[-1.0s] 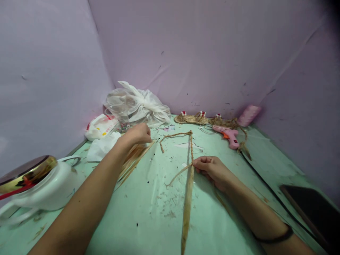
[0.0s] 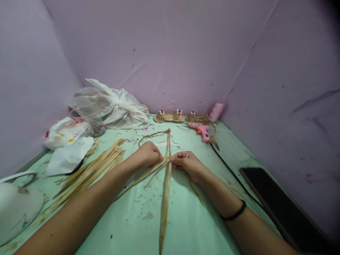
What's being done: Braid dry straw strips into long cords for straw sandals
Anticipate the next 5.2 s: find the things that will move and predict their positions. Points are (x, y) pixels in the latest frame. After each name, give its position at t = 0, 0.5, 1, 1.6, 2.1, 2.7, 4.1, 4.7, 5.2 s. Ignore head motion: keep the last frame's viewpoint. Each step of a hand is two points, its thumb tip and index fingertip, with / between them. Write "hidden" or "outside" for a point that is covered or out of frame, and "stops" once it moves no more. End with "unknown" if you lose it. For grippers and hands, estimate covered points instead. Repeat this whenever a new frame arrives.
dry straw strip: (142, 178) (141, 183) (139, 179) (138, 183) (136, 174) (140, 175) (164, 195) (174, 200) (179, 200)

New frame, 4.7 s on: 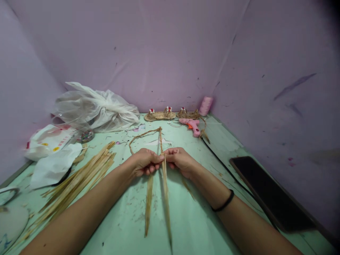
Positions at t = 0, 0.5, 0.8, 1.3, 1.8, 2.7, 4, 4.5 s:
dry straw strip: (166, 198) (171, 198) (177, 200) (172, 203) (172, 207) (178, 200) (185, 200) hidden
left hand: (167, 158)/(160, 162) (167, 159)/(156, 161) (163, 159)/(157, 163) (162, 159)/(160, 162) (158, 163)/(155, 164) (160, 160)/(156, 162) (160, 157)/(159, 161) (161, 164)/(154, 167)

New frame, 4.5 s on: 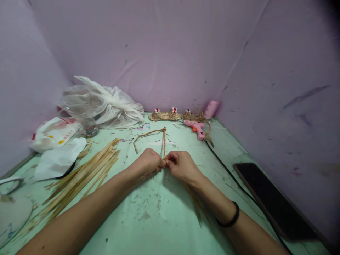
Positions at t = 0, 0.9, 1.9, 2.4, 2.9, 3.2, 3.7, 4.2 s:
left hand: (166, 165)/(160, 166) (163, 165)/(159, 165) (170, 172)/(169, 175) (165, 169)/(162, 172) (164, 169)/(161, 171) (165, 168)/(163, 170) (163, 171)/(160, 177) (173, 178)/(169, 183)
right hand: (168, 162)/(165, 165) (170, 157)/(168, 159) (162, 164)/(163, 165) (166, 168)/(164, 171) (167, 173)/(165, 177) (167, 166)/(167, 171) (164, 167)/(168, 171) (165, 170)/(166, 169)

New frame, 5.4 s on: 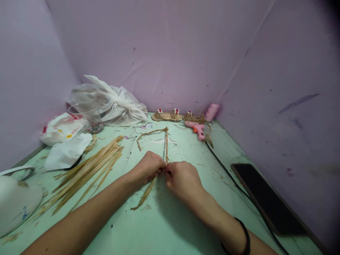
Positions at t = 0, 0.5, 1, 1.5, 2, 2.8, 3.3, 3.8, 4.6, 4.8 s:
dry straw strip: hidden hidden hidden hidden hidden hidden hidden hidden (109, 168) (121, 172)
dry straw strip: hidden hidden hidden hidden hidden hidden hidden hidden (101, 178) (123, 176)
left hand: (166, 167)/(161, 168) (167, 168)/(165, 170) (169, 178)/(169, 183) (167, 167)/(167, 170) (166, 171)/(164, 172) (166, 170)/(165, 173) (161, 171)/(160, 176) (99, 146)/(101, 148) (130, 153)/(128, 153) (139, 157)/(139, 159)
right hand: (170, 174)/(168, 177) (168, 167)/(168, 170) (168, 168)/(167, 167) (166, 169)/(166, 168) (172, 171)/(171, 174) (168, 170)/(168, 173) (168, 169)/(168, 169) stops

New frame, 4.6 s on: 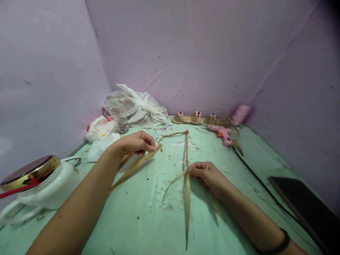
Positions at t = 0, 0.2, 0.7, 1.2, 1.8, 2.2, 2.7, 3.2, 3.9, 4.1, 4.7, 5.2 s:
dry straw strip: (137, 164) (146, 169) (143, 176) (180, 172) (159, 194) (160, 194) (151, 196) (209, 216) (219, 211) (219, 212) (222, 215) (224, 209)
dry straw strip: (130, 172) (135, 181) stops
left hand: (155, 152)/(152, 152) (162, 157)/(161, 158) (161, 162)/(162, 163) (174, 170)/(175, 172) (184, 172)/(183, 177) (182, 175)/(182, 181) (187, 175)/(184, 177) (188, 173)/(190, 181) (188, 175)/(188, 173) (187, 177)/(190, 174) (187, 178)/(189, 174) (190, 172)/(189, 169)
right hand: (187, 172)/(189, 174) (188, 172)/(189, 173) (189, 172)/(190, 174) (189, 171)/(191, 172) (189, 171)/(191, 173) (189, 171)/(191, 173) (189, 171)/(189, 173) (189, 171)/(189, 172) (188, 168)/(186, 171) (187, 164)/(188, 174) (187, 170)/(190, 174) (191, 172)/(191, 172)

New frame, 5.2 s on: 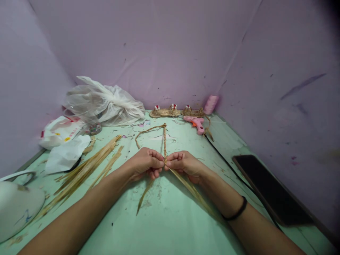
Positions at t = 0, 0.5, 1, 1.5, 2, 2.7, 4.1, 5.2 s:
dry straw strip: (195, 195) (192, 207) (193, 209) (195, 210) (196, 204) (197, 188) hidden hidden
left hand: (165, 166)/(164, 163) (166, 167)/(161, 171) (165, 168)/(160, 171) (168, 166)/(163, 169) (165, 168)/(163, 172) (166, 166)/(163, 170) (162, 170)/(160, 174) (162, 172)/(159, 179)
right hand: (165, 166)/(166, 165) (165, 170)/(166, 168) (169, 170)/(169, 168) (170, 172)/(172, 168) (173, 169)/(173, 172) (171, 161)/(170, 165) (168, 164)/(165, 165) (165, 166)/(166, 170)

